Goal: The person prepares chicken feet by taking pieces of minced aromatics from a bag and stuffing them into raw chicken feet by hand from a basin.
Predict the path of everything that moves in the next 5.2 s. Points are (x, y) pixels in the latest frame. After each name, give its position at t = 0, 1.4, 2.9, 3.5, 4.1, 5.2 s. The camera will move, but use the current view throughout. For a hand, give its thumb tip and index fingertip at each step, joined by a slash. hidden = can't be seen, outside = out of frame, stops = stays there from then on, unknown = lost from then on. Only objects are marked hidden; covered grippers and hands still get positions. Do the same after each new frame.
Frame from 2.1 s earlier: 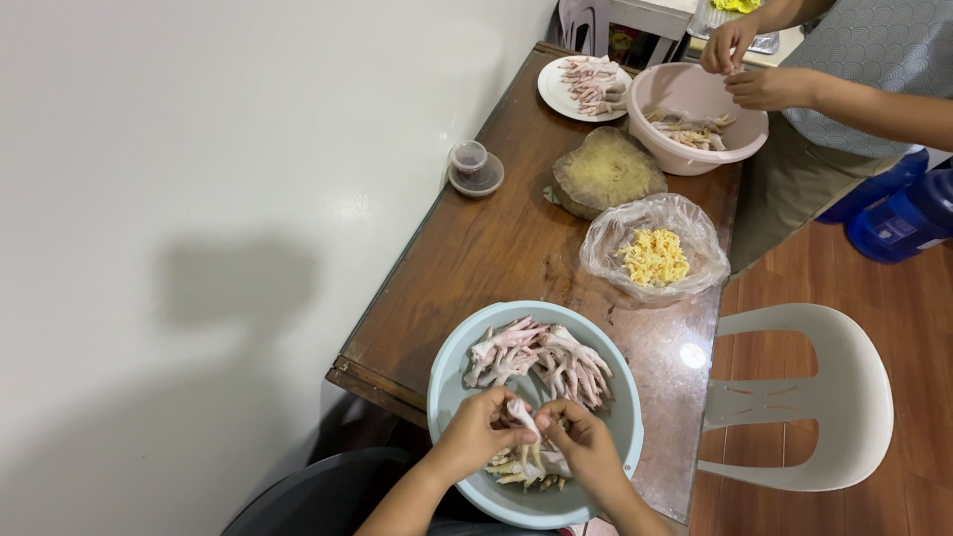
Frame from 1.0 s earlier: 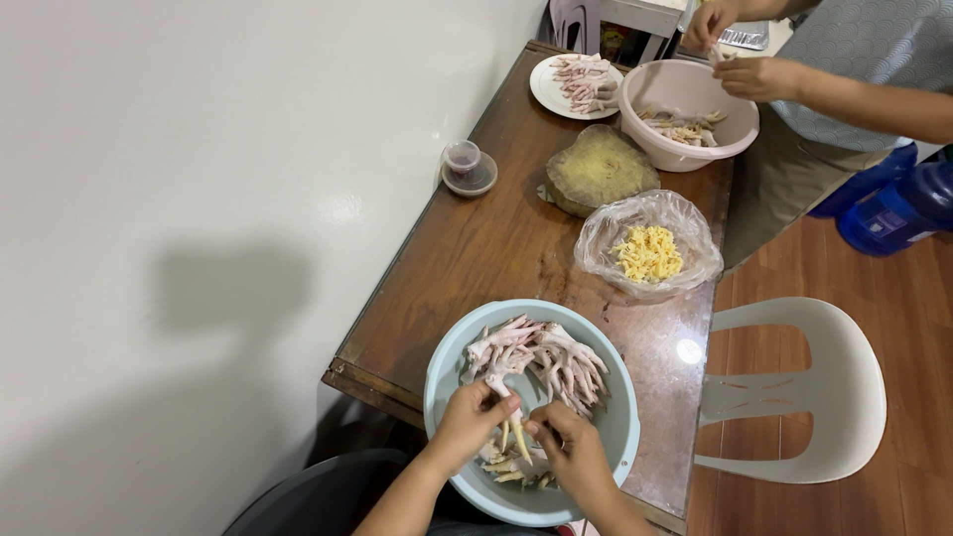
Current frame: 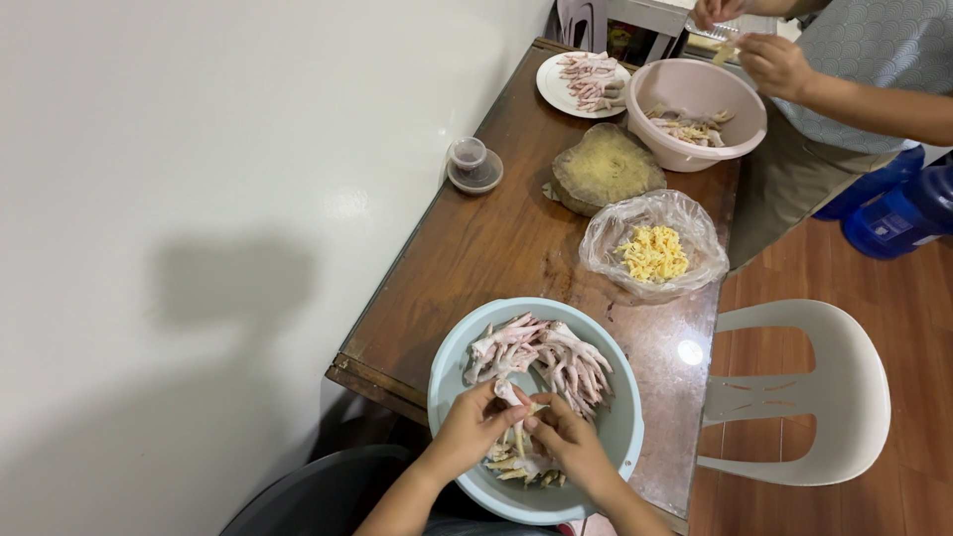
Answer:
raw chicken foot: (517, 412) (512, 408) (503, 406) (502, 404) (503, 405) (500, 395)
left hand: (524, 410)/(525, 404) (518, 398)/(516, 396) (523, 414)/(512, 402) (522, 413)/(510, 396) (519, 412)/(510, 400) (503, 382)/(515, 388)
right hand: (529, 420)/(525, 406) (530, 417)/(535, 440) (536, 422)/(536, 444) (530, 426)/(535, 420) stops

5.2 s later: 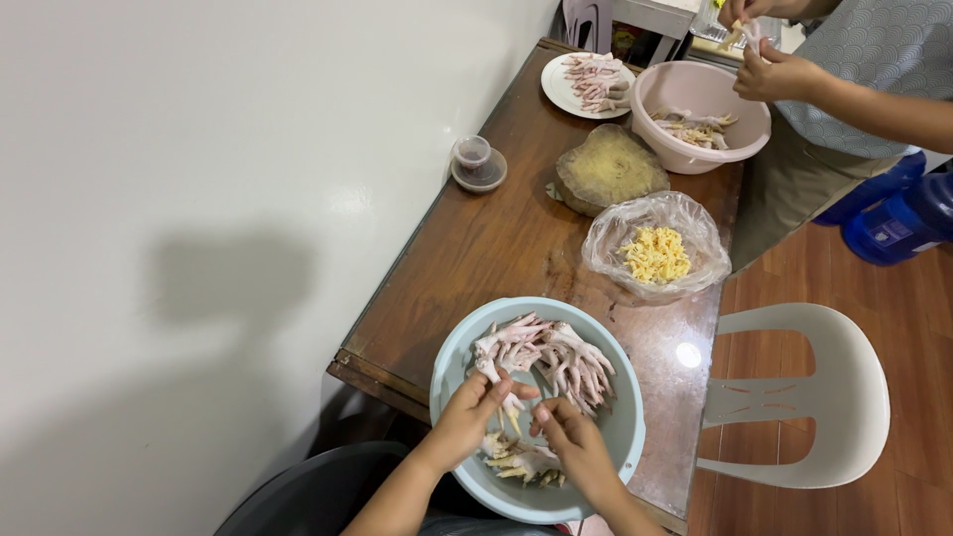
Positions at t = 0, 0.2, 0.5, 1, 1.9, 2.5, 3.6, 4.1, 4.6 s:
left hand: (506, 380)/(518, 387) (519, 390)/(526, 393) (513, 385)/(517, 391) (500, 373)/(504, 376) (521, 393)/(518, 395) (515, 387)/(513, 390) (492, 364)/(502, 371) (500, 370)/(507, 366) (519, 380)/(510, 382)
right hand: (540, 412)/(534, 422) (518, 423)/(515, 424) (514, 428)/(514, 442) (531, 433)/(523, 445) (517, 428)/(509, 444) (519, 431)/(527, 449) (541, 429)/(525, 429) (535, 412)/(532, 439) (556, 407)/(541, 416)

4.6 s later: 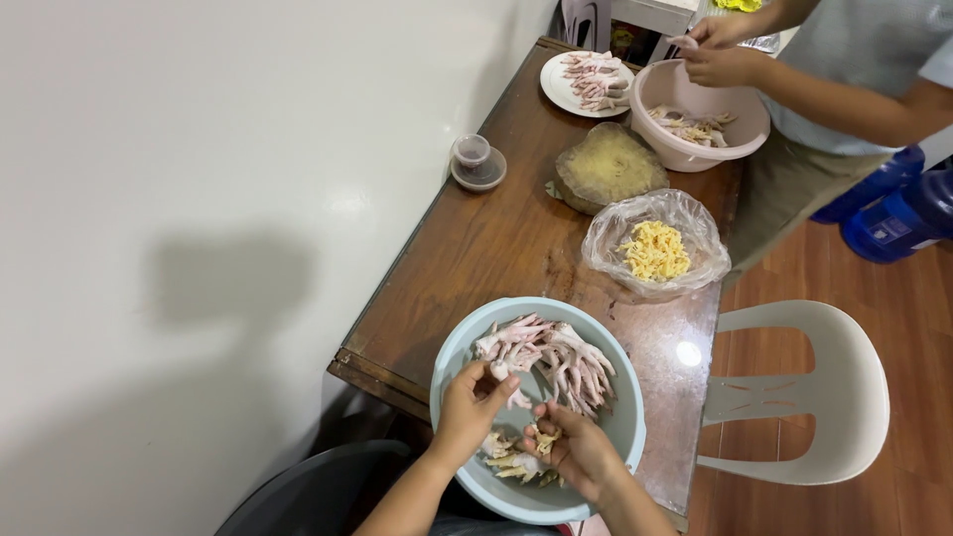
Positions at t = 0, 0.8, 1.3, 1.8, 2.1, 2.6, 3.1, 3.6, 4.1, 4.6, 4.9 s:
raw chicken foot: (508, 383) (513, 340) hidden hidden hidden hidden hidden hidden hidden hidden hidden
raw chicken foot: hidden (542, 459) (543, 460) (534, 434) (528, 428) (517, 422) (502, 406) (514, 410) (508, 412) (508, 398) (498, 398)
bunch of yellow chicken skin peelings: (545, 439) (569, 431) (584, 425) (570, 441) (559, 431) (553, 433) (557, 457) hidden hidden hidden hidden
left hand: (516, 379)/(508, 382) (514, 376)/(522, 357) (531, 472)/(530, 455) (532, 435)/(533, 426) (531, 411)/(522, 416) (519, 401)/(507, 407) (493, 382)/(500, 377) (507, 397)/(517, 378) (495, 387)/(504, 374) (522, 409)/(511, 385) (513, 404)/(504, 388)
right hand: (555, 406)/(539, 415) (569, 405)/(551, 404) (564, 431)/(555, 417) (563, 414)/(545, 415) (535, 427)/(527, 422) (532, 439)/(526, 426) (538, 465)/(530, 450) (513, 426)/(522, 438) (513, 434)/(522, 455) (518, 428)/(522, 429) (520, 439)/(529, 451)

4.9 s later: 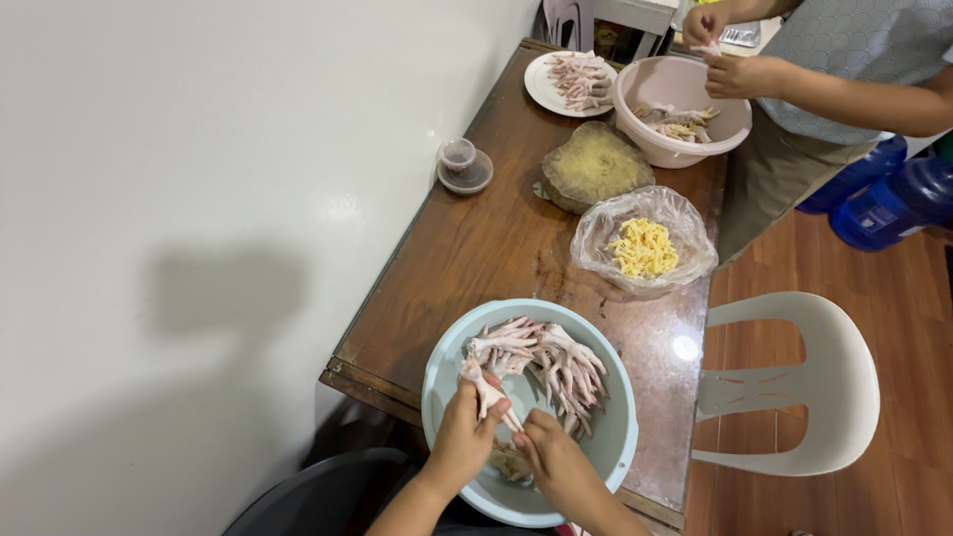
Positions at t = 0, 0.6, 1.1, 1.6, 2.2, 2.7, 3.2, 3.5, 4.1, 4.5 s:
raw chicken foot: (491, 396) (482, 381) (494, 385) (483, 377) (504, 387) (499, 394) (484, 383) (493, 392) (484, 387) (497, 404)
left hand: (507, 402)/(497, 386) (491, 384)/(491, 375) (510, 393)/(505, 380) (498, 380)/(493, 372) (511, 395)/(519, 388) (501, 382)/(506, 387) (492, 367)/(488, 374) (509, 381)/(498, 388) (488, 366)/(487, 381) (505, 379)/(496, 397)
right hand: (514, 437)/(523, 448) (523, 431)/(517, 420) (515, 428)/(518, 446) (521, 431)/(524, 447) (527, 416)/(510, 425) (519, 427)/(519, 448) (546, 417)/(544, 438) (527, 419)/(523, 433) (519, 438)/(524, 447) (506, 425)/(522, 427)

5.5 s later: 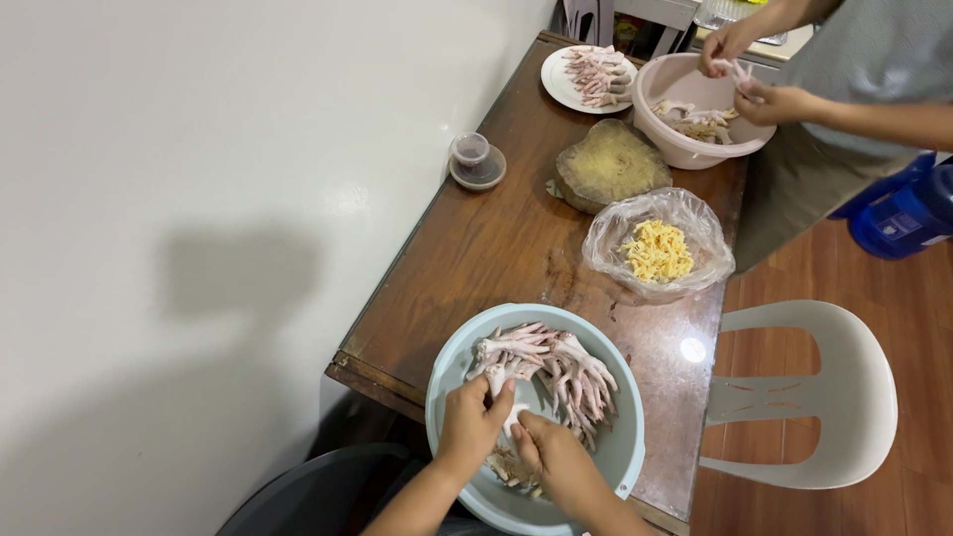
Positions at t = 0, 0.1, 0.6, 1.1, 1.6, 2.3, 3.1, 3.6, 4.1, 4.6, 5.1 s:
raw chicken foot: (506, 404) (506, 405) (507, 380) (527, 303) stops
raw chicken foot: hidden hidden hidden hidden hidden hidden hidden hidden hidden (511, 422) (619, 364)
bunch of yellow chicken skin peelings: hidden hidden hidden (556, 442) (581, 416) (573, 397) (564, 375) (636, 251) (636, 251) hidden hidden
left hand: (513, 384)/(499, 405) (512, 384)/(502, 405) (496, 368)/(508, 379) (524, 386)/(526, 379) (496, 446)/(512, 429) (483, 411)/(502, 402) (552, 349)/(568, 330) (618, 257)/(629, 243) (510, 385)/(524, 374) (490, 405)/(503, 397) (617, 363)/(627, 338)
right hand: (515, 431)/(526, 448) (516, 432)/(528, 440) (550, 430)/(551, 449) (554, 425)/(536, 415) (576, 415)/(560, 404) (527, 449)/(526, 428) (565, 368)/(563, 347) (689, 230)/(678, 205) (535, 403)/(534, 375) (530, 409)/(519, 405) (662, 314)/(667, 306)

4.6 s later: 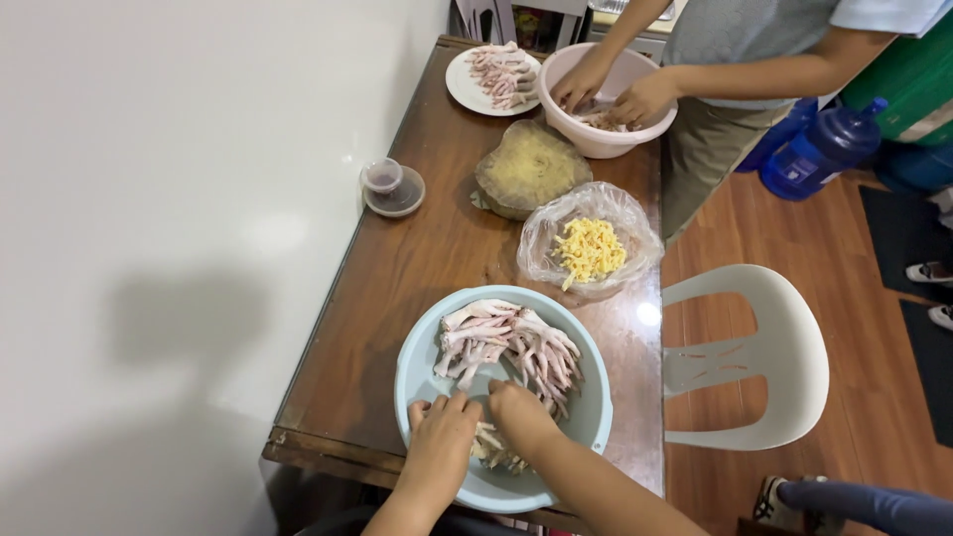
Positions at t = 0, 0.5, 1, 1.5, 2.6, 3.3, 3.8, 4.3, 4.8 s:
raw chicken foot: (488, 442) (581, 364) (527, 358) (503, 433) (498, 418) (505, 407) (500, 404) (498, 398) (507, 401)
left hand: (465, 430)/(477, 418) (578, 365)/(584, 336) (522, 384)/(522, 345) (491, 438)/(496, 416) (481, 428)/(487, 413) (509, 388)/(503, 390) (492, 387)/(492, 396) (490, 384)/(491, 390) (499, 393)/(503, 395)
right hand: (509, 419)/(498, 416) (614, 304)/(618, 294) (535, 356)/(530, 343) (502, 445)/(492, 421) (543, 423)/(520, 402) (516, 424)/(520, 418) (511, 432)/(522, 435) (524, 426)/(521, 428) (523, 403)/(525, 420)

